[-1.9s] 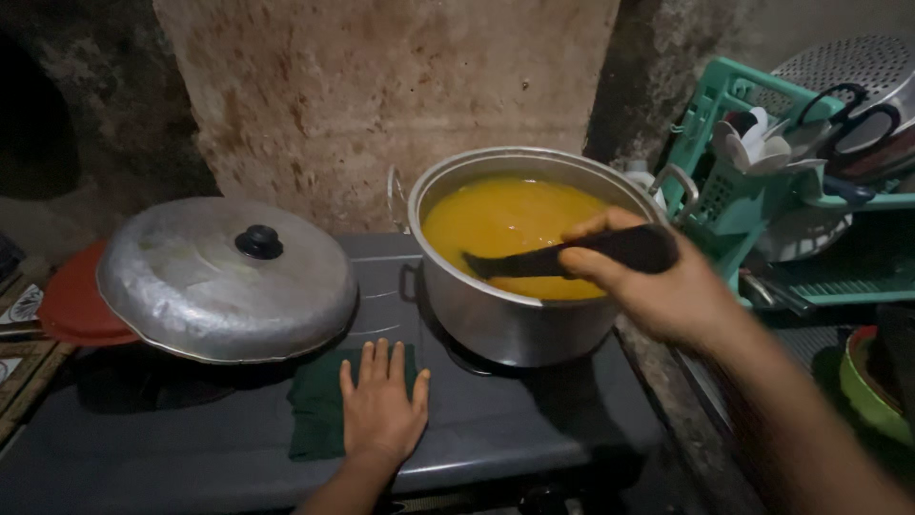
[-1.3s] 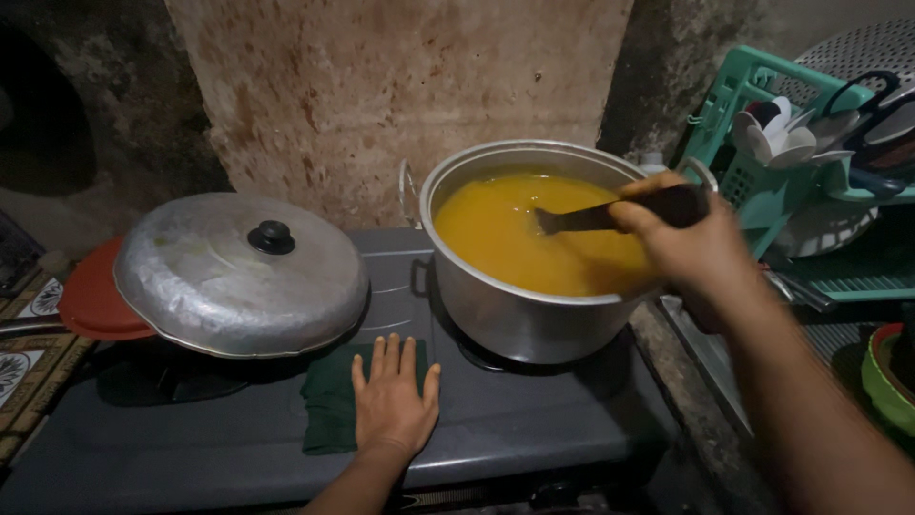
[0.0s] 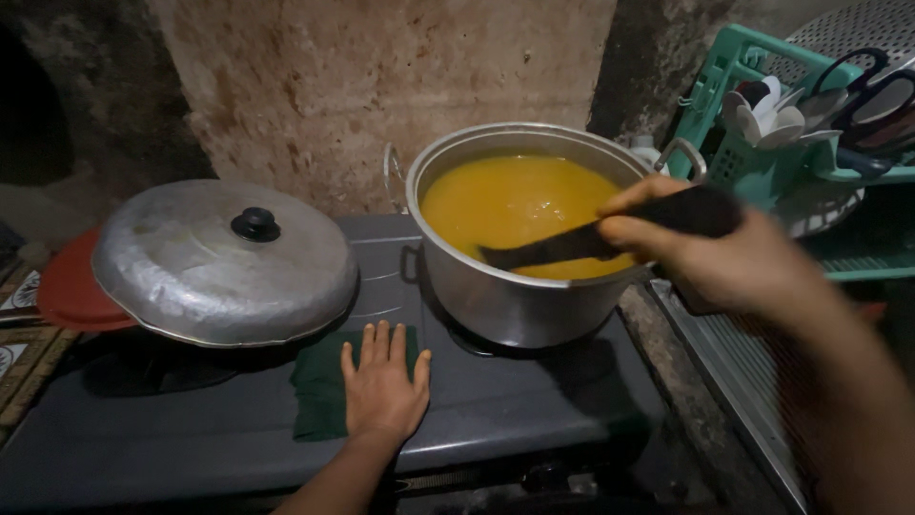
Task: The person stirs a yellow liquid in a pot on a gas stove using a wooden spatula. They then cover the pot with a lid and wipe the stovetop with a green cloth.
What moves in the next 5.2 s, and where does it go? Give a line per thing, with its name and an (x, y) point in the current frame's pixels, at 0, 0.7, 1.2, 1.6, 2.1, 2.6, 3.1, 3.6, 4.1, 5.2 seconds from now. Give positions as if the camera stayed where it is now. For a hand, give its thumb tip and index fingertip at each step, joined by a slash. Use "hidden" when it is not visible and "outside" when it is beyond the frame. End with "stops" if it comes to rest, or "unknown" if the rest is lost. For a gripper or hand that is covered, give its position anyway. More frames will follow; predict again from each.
dark wooden spatula: (589, 240) (624, 203) (677, 222) (627, 241) (565, 218) (665, 222) (646, 246) (648, 236) (713, 173) (734, 157)
right hand: (607, 232)/(611, 233) (638, 200)/(645, 186) (693, 210)/(705, 208) (641, 227)/(634, 229) (568, 237)/(572, 213) (683, 218)/(687, 204) (679, 234)/(672, 237) (748, 219)/(733, 242) (824, 174)/(796, 169) (853, 176)/(861, 147)

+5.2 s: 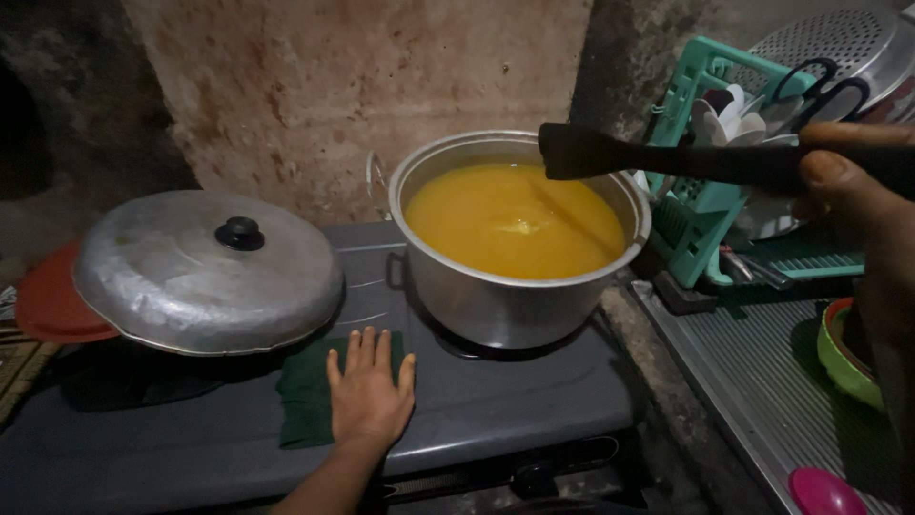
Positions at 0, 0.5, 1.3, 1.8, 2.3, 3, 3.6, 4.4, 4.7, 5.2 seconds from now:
dark wooden spatula: (708, 163) (684, 201) (589, 263) (571, 266) stops
right hand: (815, 179)/(823, 151) (737, 214)/(737, 195) (606, 292)/(597, 262) (613, 307)/(597, 266) (554, 445)/(559, 439) (528, 484)/(529, 473) (522, 483)/(527, 476) (524, 451)/(541, 449) (523, 450)/(539, 446) (525, 449)/(538, 439)

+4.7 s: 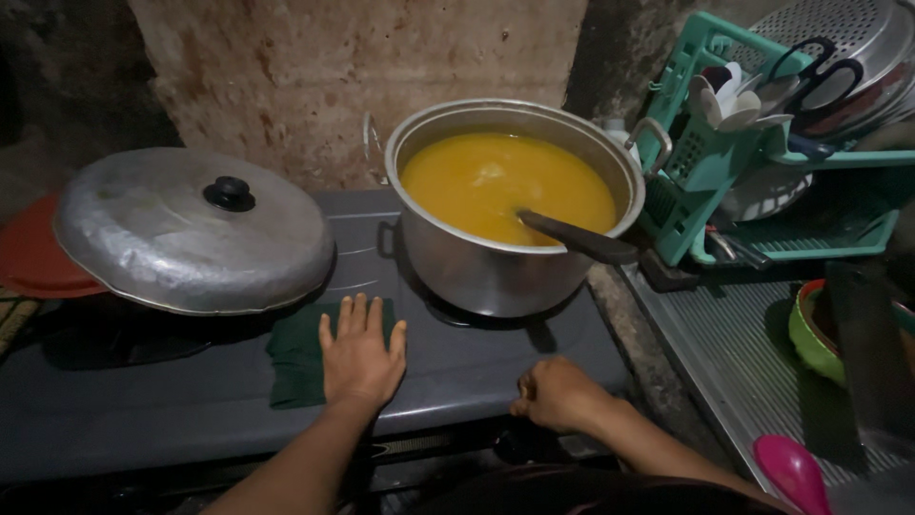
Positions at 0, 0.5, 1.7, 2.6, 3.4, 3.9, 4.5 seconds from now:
dark wooden spatula: (566, 235) (566, 235) (566, 235) (566, 238) (642, 198) (606, 215) (553, 203)
right hand: (513, 410)/(529, 407) (515, 409)/(528, 401) (511, 445)/(515, 442) (583, 269)/(583, 228) (696, 198)/(687, 186) (655, 196)/(648, 197) (580, 205)/(581, 186)

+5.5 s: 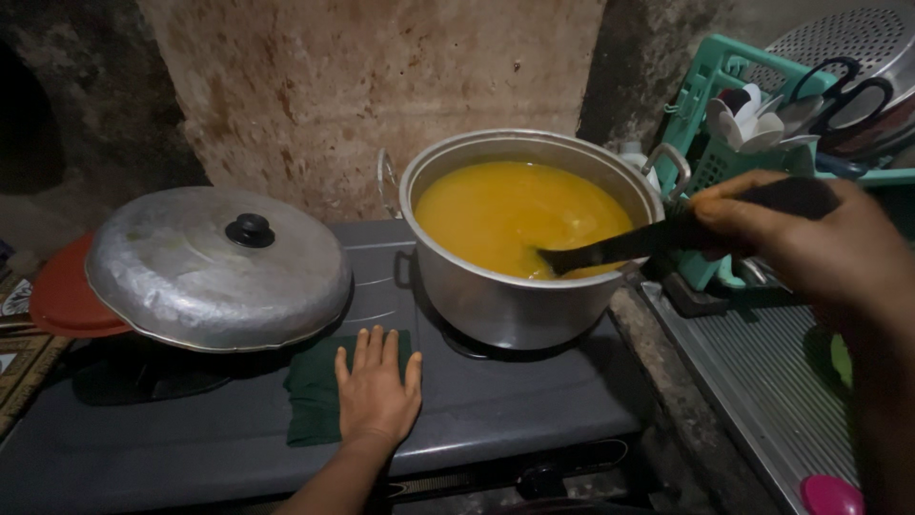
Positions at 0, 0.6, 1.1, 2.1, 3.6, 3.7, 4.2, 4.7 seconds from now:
dark wooden spatula: (658, 237) (700, 159) (721, 147) (722, 158) (306, 192) (279, 203) (231, 193) (208, 124)
aluminium pot lid with black knob: (219, 267) (219, 267) (219, 267) (219, 267) (219, 267) (219, 267) (261, 270) (220, 273)
left hand: (415, 356)/(389, 332) (413, 353)/(388, 328) (413, 353)/(387, 327) (411, 355)/(385, 327) (274, 247)/(313, 262) (218, 246)/(262, 266) (114, 236)/(165, 257) (67, 187)/(110, 217)
right hand: (709, 211)/(703, 212) (806, 193)/(793, 164) (846, 166)/(836, 144) (829, 181)/(823, 160) (387, 304)/(350, 272) (335, 278)/(323, 251) (274, 236)/(275, 221) (200, 182)/(196, 200)

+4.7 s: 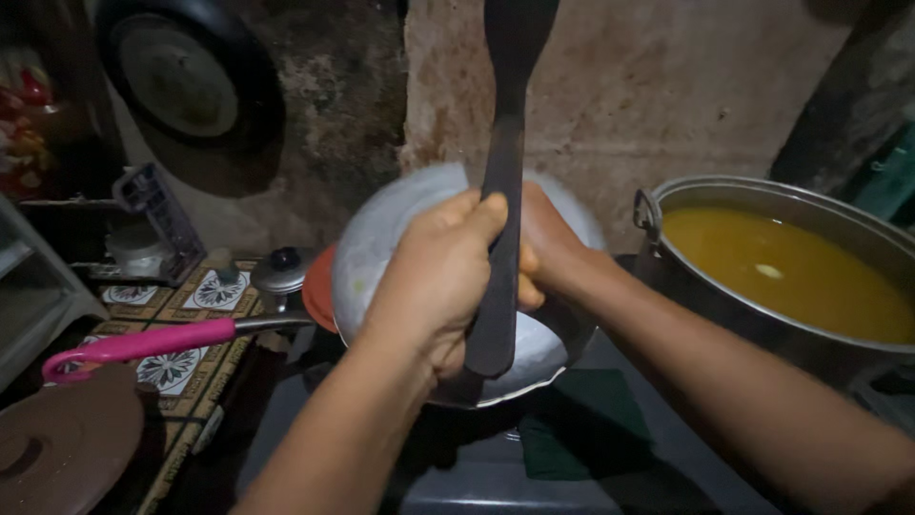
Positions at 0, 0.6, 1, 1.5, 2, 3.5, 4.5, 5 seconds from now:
dark wooden spatula: (505, 150) (711, 87) (755, 208) (762, 259) (771, 259) (757, 251) stops
aluminium pot lid with black knob: (469, 283) (747, 184) (858, 205) (782, 237) (775, 242) (790, 239) stops
green cloth: (583, 423) (583, 423) (583, 423) (583, 423) (583, 423) (549, 391) (505, 390) (510, 394)
left hand: (496, 197)/(521, 226) (688, 114)/(712, 156) (745, 215)/(749, 227) (766, 278)/(730, 268) (779, 278)/(741, 275) (561, 413)/(526, 369) (523, 429)/(506, 375) (508, 420)/(501, 375)
right hand: (488, 201)/(478, 216) (747, 113)/(772, 66) (857, 144)/(885, 114) (789, 181)/(799, 160) (792, 189)/(799, 169) (571, 412)/(555, 381) (523, 391)/(521, 369) (504, 441)/(510, 383)

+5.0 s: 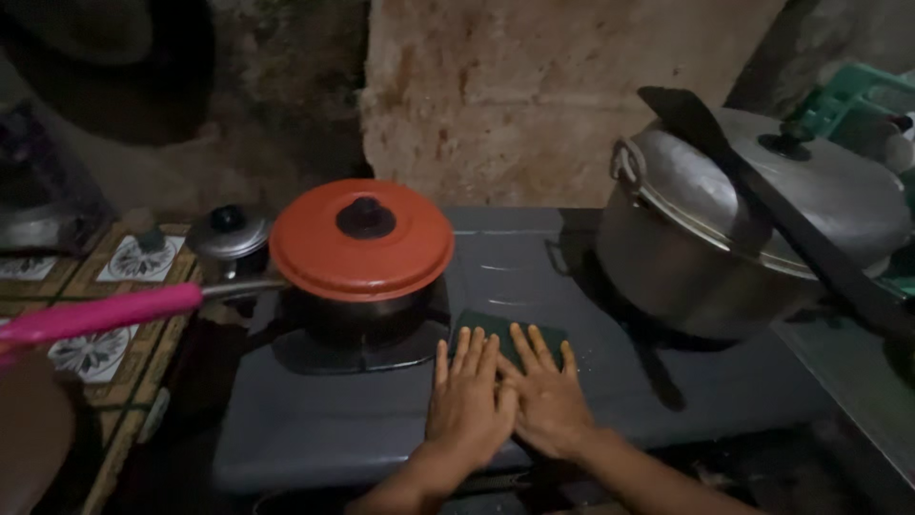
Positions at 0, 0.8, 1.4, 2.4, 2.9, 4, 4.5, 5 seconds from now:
green cloth: (508, 355) (500, 254) (537, 260) (532, 306) (556, 364) (584, 391) (590, 384) (578, 393)
left hand: (505, 380)/(489, 336) (534, 369)/(494, 323) (534, 365)/(494, 320) (521, 315)/(506, 277) (544, 400)/(517, 347) (521, 359)/(513, 324) (520, 357)/(535, 342) (585, 431)/(570, 371)
right hand: (496, 400)/(495, 342) (473, 267)/(478, 237) (516, 266)/(527, 240) (517, 321)/(505, 285) (539, 403)/(524, 355) (571, 351)/(557, 316) (594, 354)/(588, 336) (598, 414)/(581, 376)

